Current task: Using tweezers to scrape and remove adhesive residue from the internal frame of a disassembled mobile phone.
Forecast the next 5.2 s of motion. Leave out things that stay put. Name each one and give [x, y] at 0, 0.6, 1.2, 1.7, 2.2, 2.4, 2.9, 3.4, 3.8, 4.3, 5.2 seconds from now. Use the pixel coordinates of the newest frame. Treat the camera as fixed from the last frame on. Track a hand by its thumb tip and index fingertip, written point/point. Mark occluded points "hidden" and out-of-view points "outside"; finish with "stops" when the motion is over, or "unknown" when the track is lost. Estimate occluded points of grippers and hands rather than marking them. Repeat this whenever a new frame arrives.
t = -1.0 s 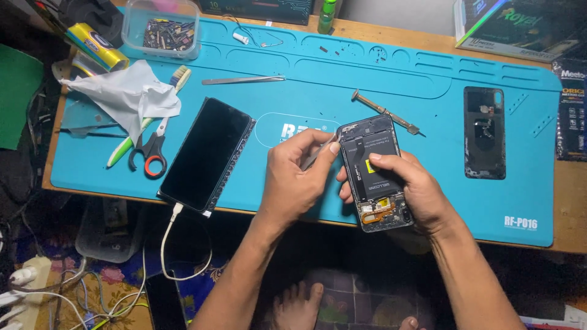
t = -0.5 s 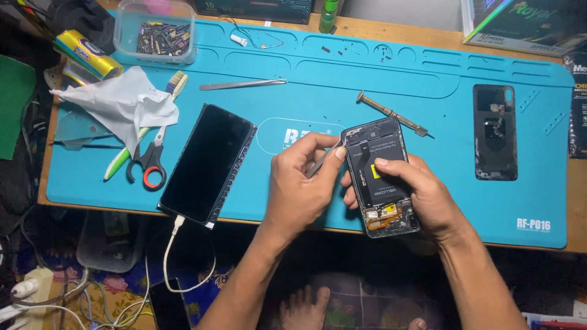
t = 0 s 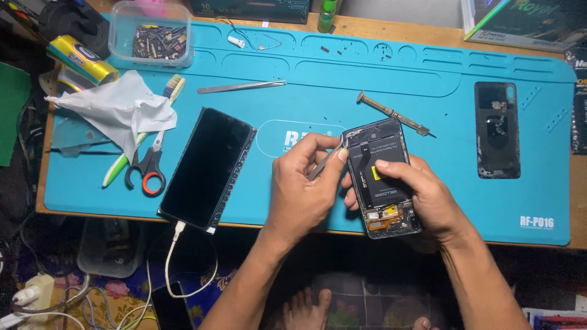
opened phone with exposed battery: [381, 178] [383, 182] [385, 184] [387, 184] [388, 185] [388, 185] [387, 181] [386, 180] [390, 172] [388, 165] [394, 196]
curved metal tweezers: [322, 164] [322, 164] [324, 166] [320, 164] [320, 168] [321, 169] [322, 167] [328, 170] [333, 173] [332, 172] [318, 162]
left hand: [342, 153]/[347, 147] [341, 151]/[343, 142] [342, 154]/[345, 141] [340, 155]/[348, 136] [341, 154]/[351, 136] [343, 158]/[349, 137] [340, 159]/[347, 137] [349, 161]/[358, 144] [356, 167]/[367, 150] [355, 166]/[369, 147] [348, 157]/[349, 150]
right hand: [371, 167]/[359, 180] [367, 165]/[359, 176] [372, 166]/[358, 176] [378, 166]/[361, 172] [380, 167]/[361, 175] [378, 166]/[361, 174] [379, 162]/[362, 169] [378, 165]/[363, 171] [385, 147]/[375, 146] [381, 141]/[375, 140] [431, 146]/[363, 164]

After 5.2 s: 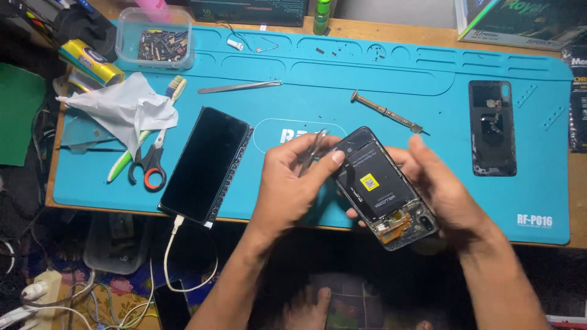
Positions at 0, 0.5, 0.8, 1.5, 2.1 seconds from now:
opened phone with exposed battery: [383, 188] [402, 117] [389, 121] [388, 121] [400, 124]
curved metal tweezers: [310, 156] [306, 181] [306, 162] [315, 168] [320, 171]
left hand: [338, 151]/[341, 144] [331, 167]/[339, 164] [321, 151]/[323, 149] [341, 160]/[340, 157] [341, 164]/[351, 153]
right hand: [417, 138]/[355, 159] [395, 125]/[404, 100] [364, 131]/[391, 98] [425, 125]/[378, 97] [444, 123]/[381, 96]

